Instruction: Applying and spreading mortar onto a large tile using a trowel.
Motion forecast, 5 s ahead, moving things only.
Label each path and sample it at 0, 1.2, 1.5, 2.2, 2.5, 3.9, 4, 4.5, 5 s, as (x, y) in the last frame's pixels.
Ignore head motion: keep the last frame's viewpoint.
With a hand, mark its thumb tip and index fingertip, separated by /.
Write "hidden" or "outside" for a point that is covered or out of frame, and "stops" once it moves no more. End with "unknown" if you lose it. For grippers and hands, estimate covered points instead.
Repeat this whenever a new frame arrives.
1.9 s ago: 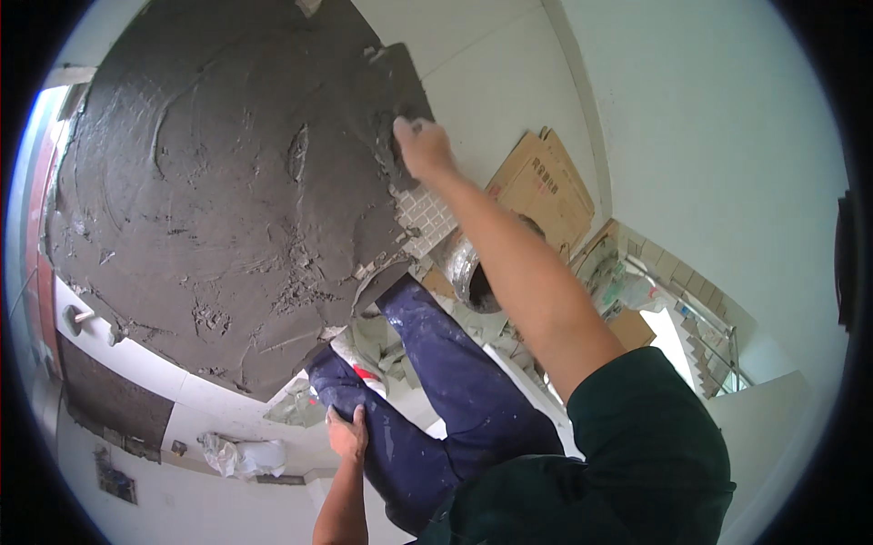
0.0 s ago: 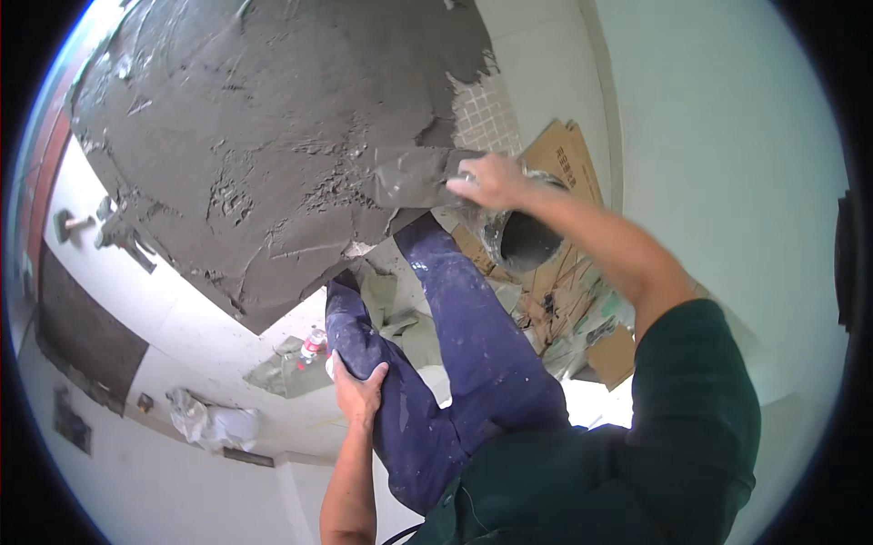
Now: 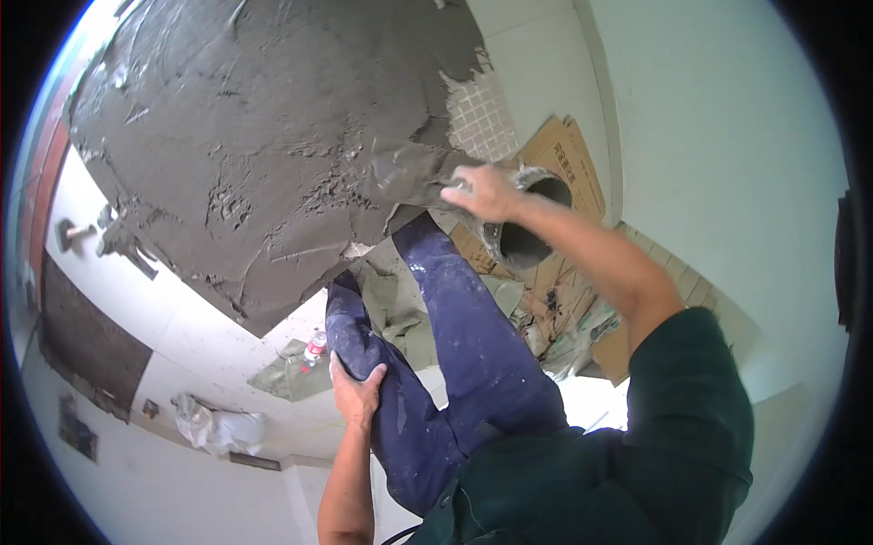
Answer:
rectangular metal trowel: (442, 181) (526, 115) (345, 161) (437, 139) (484, 169) (430, 208) (459, 177) (383, 251) (332, 239)
left hand: (384, 368)/(332, 353) (390, 355)/(336, 335) (387, 361)/(330, 343) (342, 366)/(296, 345) (350, 374)/(303, 350) (390, 377)/(334, 357) stops
right hand: (443, 190)/(454, 184) (518, 113)/(511, 128) (349, 181)/(353, 196) (419, 143)/(424, 151) (479, 168)/(469, 182) (426, 230)/(437, 231) (446, 199)/(453, 205) (392, 264)/(402, 265) (338, 258)/(351, 245)

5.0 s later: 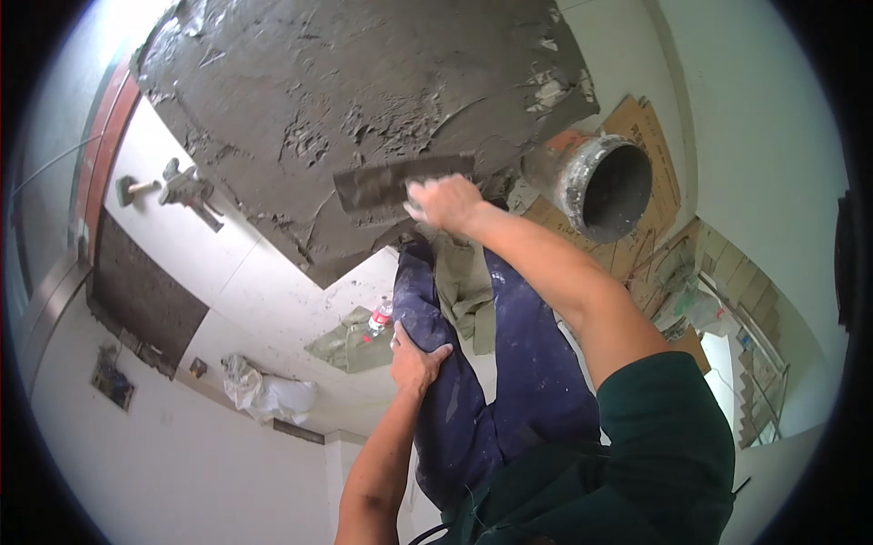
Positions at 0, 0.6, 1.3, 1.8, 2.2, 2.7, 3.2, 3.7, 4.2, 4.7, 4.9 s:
rectangular metal trowel: (405, 188) (381, 90) (303, 92) (525, 46) (538, 113) (557, 144) (596, 120) (589, 61) (529, 111) (540, 156) (525, 122)
left hand: (449, 348)/(393, 323) (445, 346)/(390, 320) (442, 344)/(388, 321) (439, 342)/(385, 312) (440, 337)/(388, 305) (460, 329)/(404, 299) (464, 329)/(407, 301) (475, 331)/(416, 306) (463, 336)/(404, 310) (464, 334)/(407, 308) (470, 335)/(412, 310)
right hand: (410, 207)/(425, 195) (388, 82)/(398, 104) (292, 111)/(312, 105) (528, 39)/(526, 52) (544, 112)/(533, 124) (565, 141)/(554, 156) (599, 104)/(588, 119) (589, 44)/(571, 58) (535, 100)/(529, 119) (549, 159)/(544, 180) (532, 122)/(526, 141)

